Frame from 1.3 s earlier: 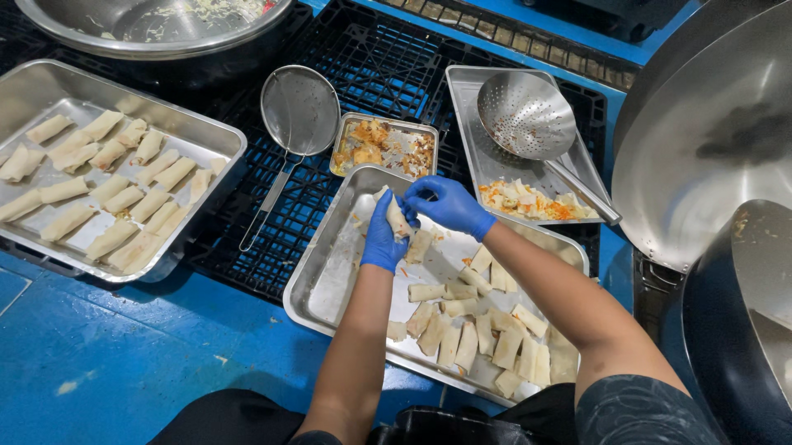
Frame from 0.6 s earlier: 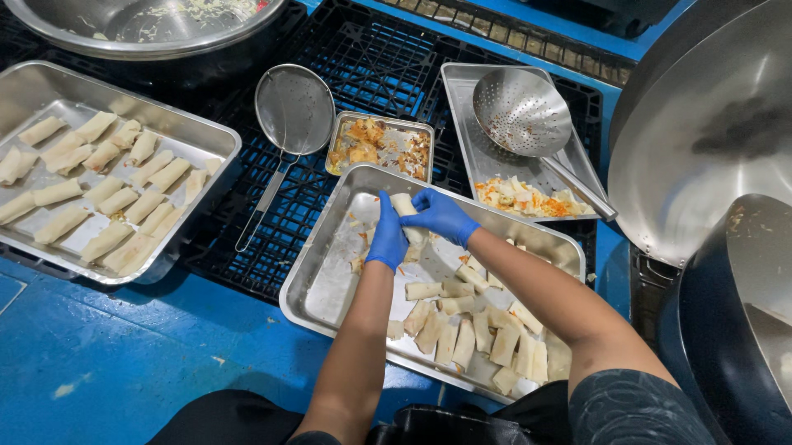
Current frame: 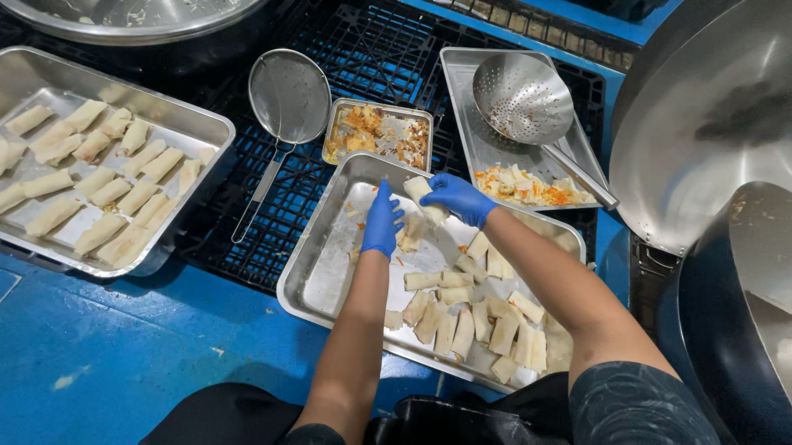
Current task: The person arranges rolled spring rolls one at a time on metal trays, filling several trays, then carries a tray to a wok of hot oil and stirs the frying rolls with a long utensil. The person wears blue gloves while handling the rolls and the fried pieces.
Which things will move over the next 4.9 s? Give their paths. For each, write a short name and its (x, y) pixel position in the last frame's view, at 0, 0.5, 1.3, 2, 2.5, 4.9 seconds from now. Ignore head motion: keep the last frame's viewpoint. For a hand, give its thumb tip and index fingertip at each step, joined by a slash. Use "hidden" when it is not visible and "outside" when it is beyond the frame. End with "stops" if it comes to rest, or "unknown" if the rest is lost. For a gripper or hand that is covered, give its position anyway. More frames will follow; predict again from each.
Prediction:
pale uncooked spring roll: (426, 200) (437, 246) (446, 261) (446, 261) (446, 261) hidden
left hand: (384, 178)/(394, 185) (362, 177)/(368, 173) (358, 175)/(365, 174) (391, 267)/(411, 249) (369, 283)/(377, 281) outside
right hand: (418, 198)/(420, 189) (440, 257)/(432, 243) (449, 241)/(438, 223) (513, 267)/(513, 265) (519, 271)/(531, 273) unknown

